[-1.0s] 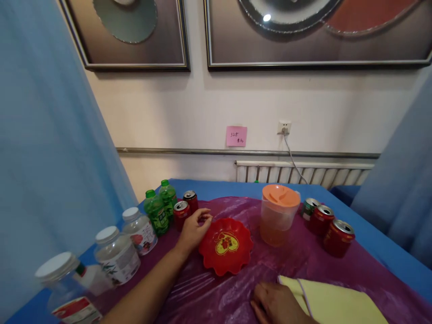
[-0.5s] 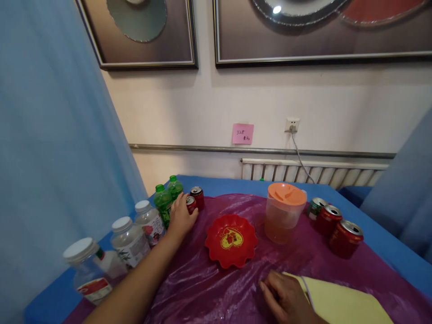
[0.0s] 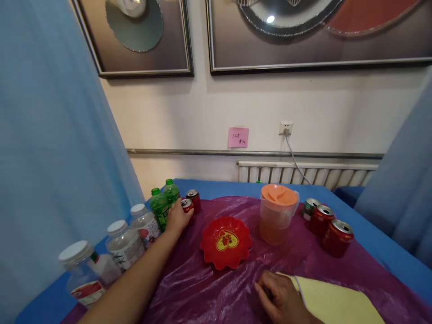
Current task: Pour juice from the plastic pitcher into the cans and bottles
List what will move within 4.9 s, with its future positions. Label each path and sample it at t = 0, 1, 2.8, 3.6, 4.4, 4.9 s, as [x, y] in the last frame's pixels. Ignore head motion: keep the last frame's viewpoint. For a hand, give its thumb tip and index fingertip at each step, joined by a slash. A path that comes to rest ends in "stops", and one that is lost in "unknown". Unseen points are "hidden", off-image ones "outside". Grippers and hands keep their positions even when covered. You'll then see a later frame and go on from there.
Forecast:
red drink can: [200, 214] [244, 228] [224, 221] [223, 225] stops
clear plastic pitcher with orange lid: [277, 215] [277, 215] [268, 208] [264, 213] [258, 214] [259, 212]
right hand: [257, 286]/[264, 298] [236, 249]/[245, 227] [278, 175]/[290, 188] [257, 179]/[278, 186] [249, 183]/[271, 185] [248, 183]/[269, 186]

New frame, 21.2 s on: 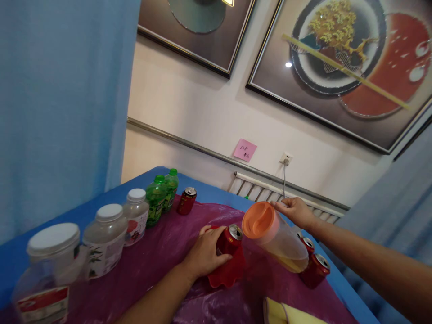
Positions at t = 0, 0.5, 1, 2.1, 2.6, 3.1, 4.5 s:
clear plastic pitcher with orange lid: [274, 237] [274, 237] [274, 237] [273, 238] [267, 235] [265, 227] [273, 228]
left hand: [229, 260]/[230, 230] [229, 260]/[230, 230] [229, 261]/[230, 230] [229, 260]/[230, 230] [227, 257]/[228, 228] [227, 248]/[227, 224] [230, 254]/[236, 227]
right hand: [269, 202]/[289, 212] [269, 203]/[289, 212] [269, 204]/[289, 213] [269, 205]/[289, 214] [276, 204]/[289, 217] [288, 212]/[289, 226] [229, 253]/[239, 227]

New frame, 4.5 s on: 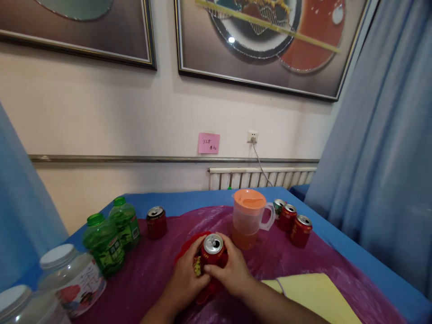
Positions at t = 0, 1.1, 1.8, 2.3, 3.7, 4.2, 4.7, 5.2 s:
red drink can: [213, 254] [315, 240] [319, 248] stops
red can with black top band: [157, 222] [157, 222] [157, 222] [157, 222] [155, 224] [156, 222] [218, 248] [239, 256]
left hand: [209, 270]/[209, 237] [205, 249]/[201, 232] [201, 250]/[198, 235] [188, 244]/[186, 235] [166, 226]/[151, 219] [169, 217]/[151, 214] [236, 246]/[220, 228] [250, 272]/[238, 235]
right hand: [206, 270]/[212, 235] [308, 237]/[320, 230] outside/[232, 318] outside outside [249, 276]/[239, 271] [239, 293]/[246, 248] [247, 288]/[248, 244]

